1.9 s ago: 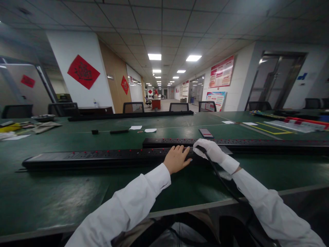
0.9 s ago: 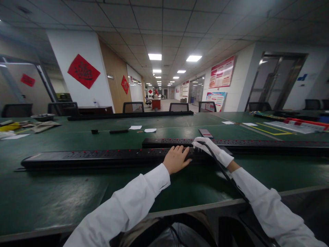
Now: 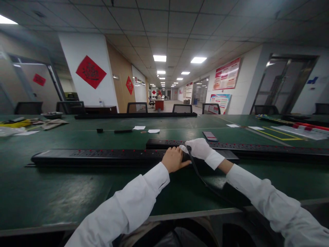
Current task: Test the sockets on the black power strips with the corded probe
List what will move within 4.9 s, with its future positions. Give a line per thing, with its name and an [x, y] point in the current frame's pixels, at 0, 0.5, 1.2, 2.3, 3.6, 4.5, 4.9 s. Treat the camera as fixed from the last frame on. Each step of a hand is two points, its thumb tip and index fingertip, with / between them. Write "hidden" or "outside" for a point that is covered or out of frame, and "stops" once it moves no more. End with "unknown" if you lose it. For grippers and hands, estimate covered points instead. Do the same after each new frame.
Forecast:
left hand: [192, 162]/[182, 152] [192, 162]/[183, 151] [192, 162]/[186, 148] [192, 162]/[186, 148] [192, 162]/[186, 148] [192, 162]/[187, 144] [192, 162]/[188, 143]
right hand: [182, 146]/[190, 148] [186, 151]/[189, 149] [189, 153]/[189, 150] stops

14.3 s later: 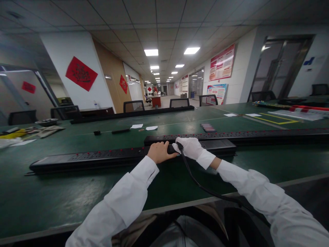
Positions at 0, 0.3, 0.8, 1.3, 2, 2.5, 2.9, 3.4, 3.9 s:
black corded probe plug: [180, 146] [180, 146] [180, 146] [180, 146] [180, 145] [179, 146] [194, 141] [184, 139] [182, 145]
long black power strip: [136, 156] [136, 156] [136, 156] [136, 156] [136, 156] [138, 155] [152, 154] stops
left hand: [178, 153]/[167, 147] [179, 154]/[168, 146] [178, 153]/[168, 147] [178, 154]/[167, 147] [178, 154]/[168, 147] [179, 154]/[168, 147] [182, 153]/[174, 143] [182, 153]/[174, 145] [182, 153]/[173, 146]
right hand: [176, 143]/[179, 143] [175, 143]/[179, 143] [175, 143]/[179, 143] [175, 143]/[178, 143] [175, 143]/[178, 142] [175, 145]/[179, 144] [189, 140]/[192, 143] [180, 138]/[182, 141] [177, 142]/[180, 142]

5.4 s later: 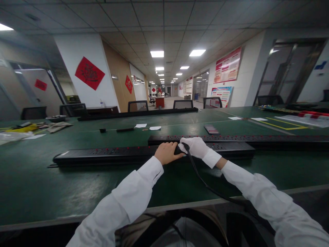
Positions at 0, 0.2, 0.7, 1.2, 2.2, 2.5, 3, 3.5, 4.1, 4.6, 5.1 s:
left hand: [185, 155]/[177, 147] [185, 155]/[177, 147] [185, 154]/[177, 147] [184, 154]/[177, 147] [183, 156]/[178, 146] [180, 157]/[176, 145] stops

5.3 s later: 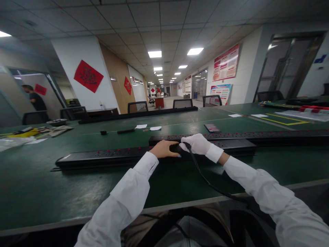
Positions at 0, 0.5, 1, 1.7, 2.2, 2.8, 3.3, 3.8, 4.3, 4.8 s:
black corded probe plug: [187, 145] [193, 142] [197, 133] [181, 140] [180, 146] [180, 146] [180, 146] stops
right hand: [182, 143]/[185, 144] [189, 143]/[190, 144] [191, 131]/[190, 136] [177, 140]/[180, 140] [177, 144]/[176, 139] [177, 145]/[177, 141] [178, 145]/[181, 143] [177, 145]/[182, 144] [177, 142]/[181, 140] [177, 141]/[180, 141]

